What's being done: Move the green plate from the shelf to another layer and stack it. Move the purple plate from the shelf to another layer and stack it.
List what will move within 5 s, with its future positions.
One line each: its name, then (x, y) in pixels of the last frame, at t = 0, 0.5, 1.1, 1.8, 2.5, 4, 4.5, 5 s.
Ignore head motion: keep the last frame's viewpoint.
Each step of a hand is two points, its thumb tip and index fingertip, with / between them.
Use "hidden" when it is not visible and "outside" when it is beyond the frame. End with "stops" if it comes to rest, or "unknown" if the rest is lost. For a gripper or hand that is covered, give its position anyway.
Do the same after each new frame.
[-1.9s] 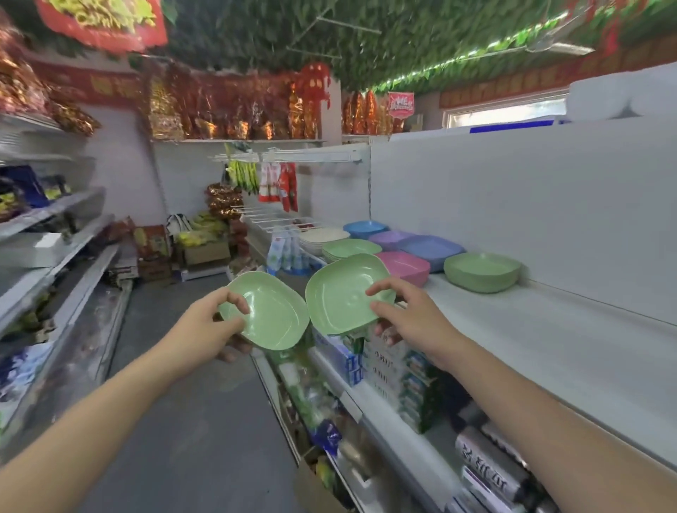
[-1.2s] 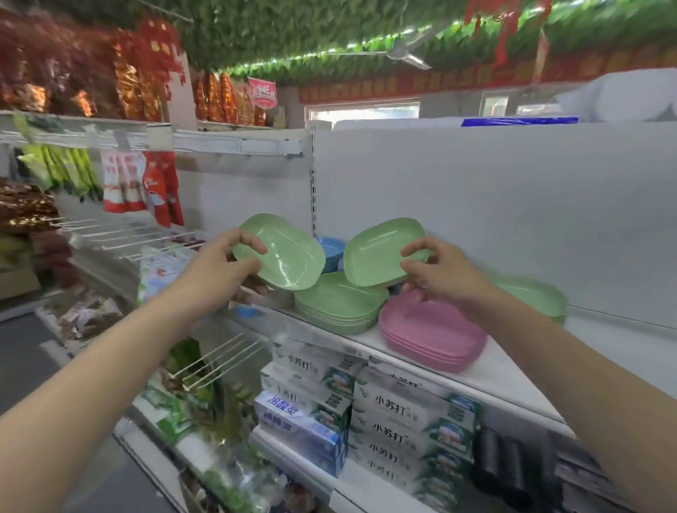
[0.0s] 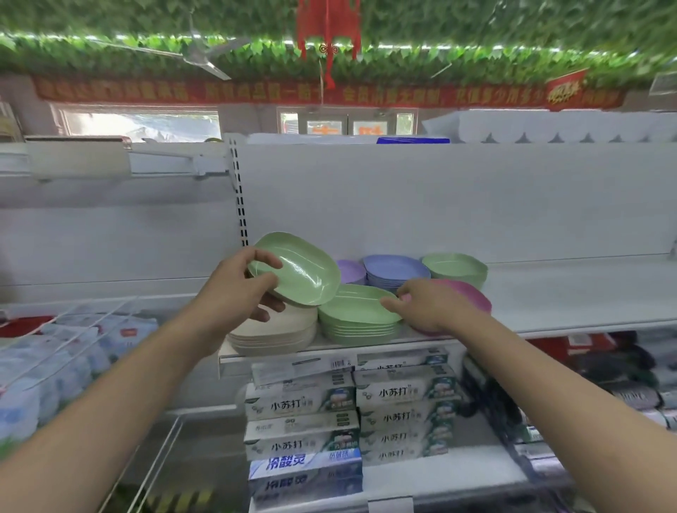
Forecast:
small green plate: (296, 269) (417, 261) (433, 265) (451, 266) (434, 262) stops
left hand: (272, 279)/(280, 268) (416, 258)/(414, 245) (457, 263)/(430, 249) (469, 270)/(456, 255) outside outside outside outside
right hand: (383, 297)/(409, 315) (456, 297)/(455, 302) (532, 272)/(527, 277) (516, 272)/(512, 276) outside outside outside outside

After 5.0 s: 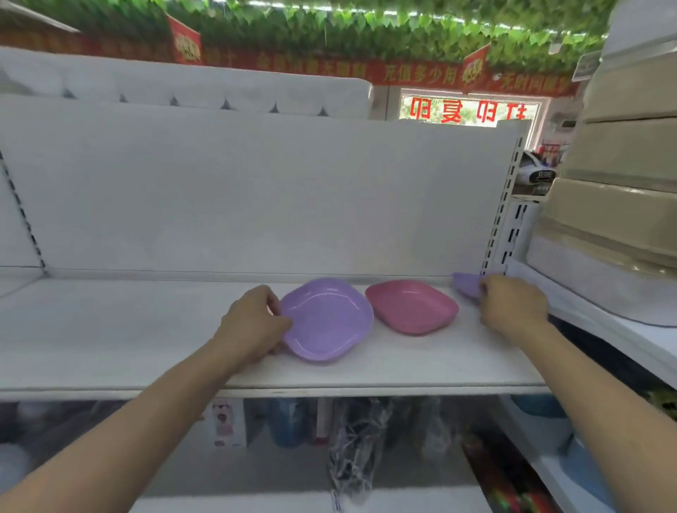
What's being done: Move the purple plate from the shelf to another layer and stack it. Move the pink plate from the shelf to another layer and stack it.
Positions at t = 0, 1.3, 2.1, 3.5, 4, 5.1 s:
purple plate: (325, 318) hidden hidden outside outside outside
purple plate: (469, 285) outside hidden outside outside hidden
right hand: (491, 299)/(487, 298) outside unknown

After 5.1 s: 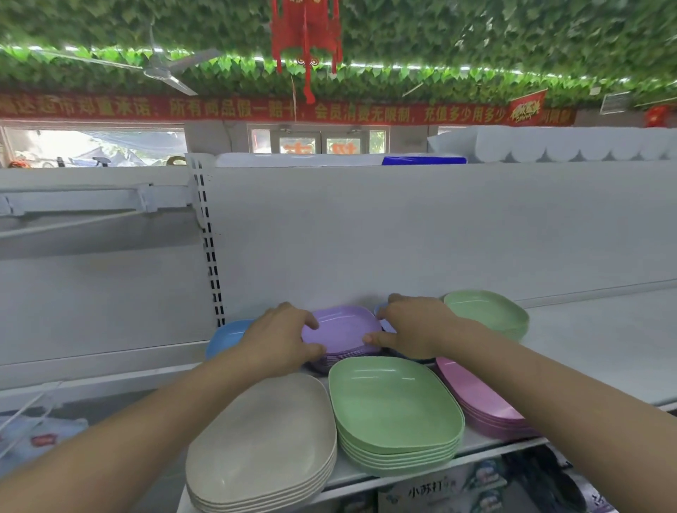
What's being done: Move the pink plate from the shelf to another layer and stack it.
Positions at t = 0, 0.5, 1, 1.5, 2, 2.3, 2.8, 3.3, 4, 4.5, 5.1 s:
purple plate: (342, 327) (327, 327) stops
pink plate: hidden hidden outside outside outside outside outside outside outside outside (659, 399)
left hand: (324, 346)/(315, 323) (469, 325)/(465, 323) outside outside outside outside outside outside outside outside outside
right hand: (365, 333)/(384, 324) (491, 331)/(474, 327) outside outside outside outside outside outside outside outside outside

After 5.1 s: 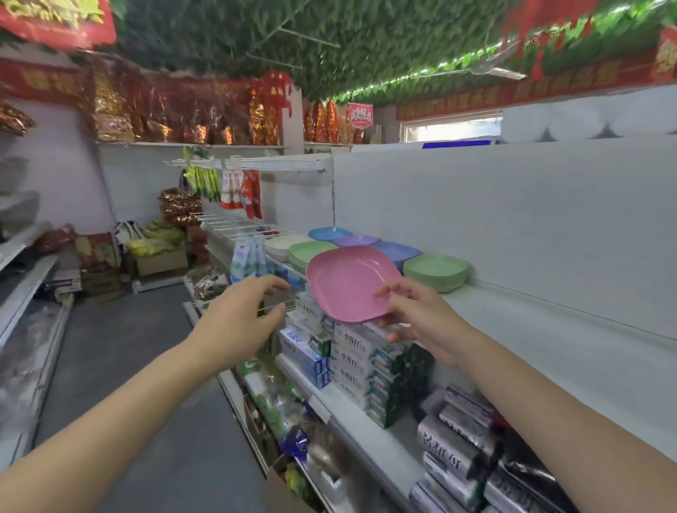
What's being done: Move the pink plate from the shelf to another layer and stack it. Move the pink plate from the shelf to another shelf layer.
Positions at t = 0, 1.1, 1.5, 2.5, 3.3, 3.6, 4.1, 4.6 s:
pink plate: (353, 283) (377, 264) (372, 267) (365, 274) (361, 267) stops
left hand: (284, 301)/(292, 284) (334, 241)/(342, 236) (338, 230)/(347, 227) (311, 253)/(322, 253) (335, 274)/(349, 274) (351, 324)/(376, 328) (289, 293)/(306, 289) (255, 267)/(269, 261)
right hand: (387, 308)/(376, 298) (367, 258)/(368, 254) (354, 261)/(361, 254) (334, 267)/(363, 262) (336, 292)/(362, 281) (357, 363)/(387, 359) (298, 313)/(314, 310) (267, 275)/(278, 272)

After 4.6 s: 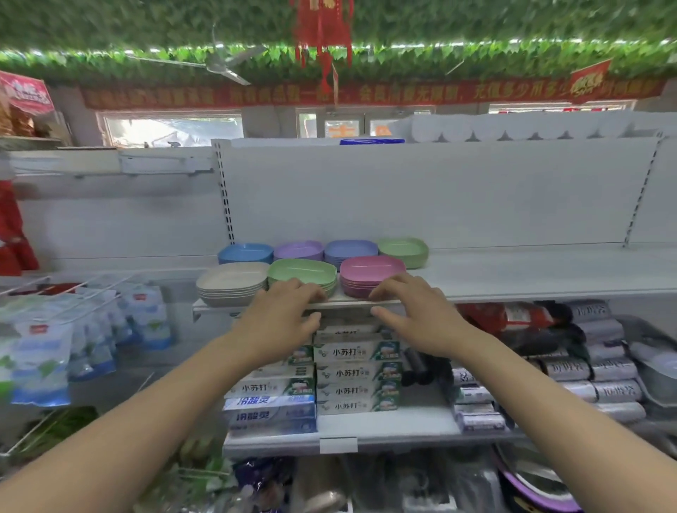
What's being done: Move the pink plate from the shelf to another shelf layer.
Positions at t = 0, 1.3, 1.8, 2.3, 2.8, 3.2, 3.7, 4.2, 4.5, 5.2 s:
pink plate: (371, 269) (395, 270) (396, 262) (266, 279) hidden hidden hidden hidden hidden hidden
stack of pink plates: (369, 277) (400, 274) (401, 267) (270, 285) hidden hidden hidden hidden hidden hidden
left hand: (320, 310)/(325, 295) (380, 271)/(376, 276) (380, 267)/(381, 261) (243, 286)/(241, 279) unknown
right hand: (373, 305)/(371, 297) (424, 264)/(423, 270) (432, 260)/(422, 257) (308, 278)/(295, 275) outside unknown

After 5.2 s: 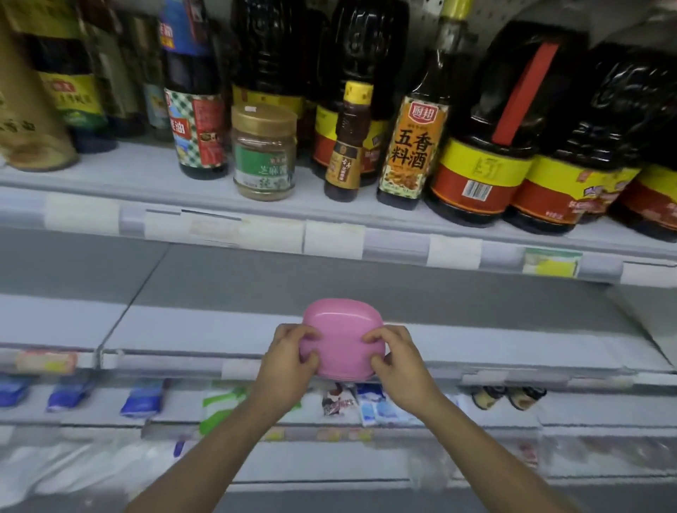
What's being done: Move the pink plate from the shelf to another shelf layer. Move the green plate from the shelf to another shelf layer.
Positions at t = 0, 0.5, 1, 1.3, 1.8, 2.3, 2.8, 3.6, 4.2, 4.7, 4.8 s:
pink plate: (342, 336) (406, 322) (510, 329) (552, 327) (568, 325) (580, 326) (582, 345) hidden hidden hidden hidden
stack of pink plates: (342, 340) (405, 325) (510, 331) (552, 330) (567, 328) (580, 329) (583, 351) hidden hidden hidden hidden
left hand: (312, 354)/(319, 338) (370, 344)/(377, 330) (461, 347)/(463, 335) (499, 348)/(500, 334) (510, 350)/(512, 339) (517, 345)/(517, 334) (329, 391)/(323, 374) unknown
right hand: (378, 357)/(364, 343) (426, 345)/(414, 331) (510, 351)/(501, 338) (539, 350)/(529, 337) (549, 350)/(542, 338) (555, 341)/(549, 329) (364, 368)/(348, 358) unknown

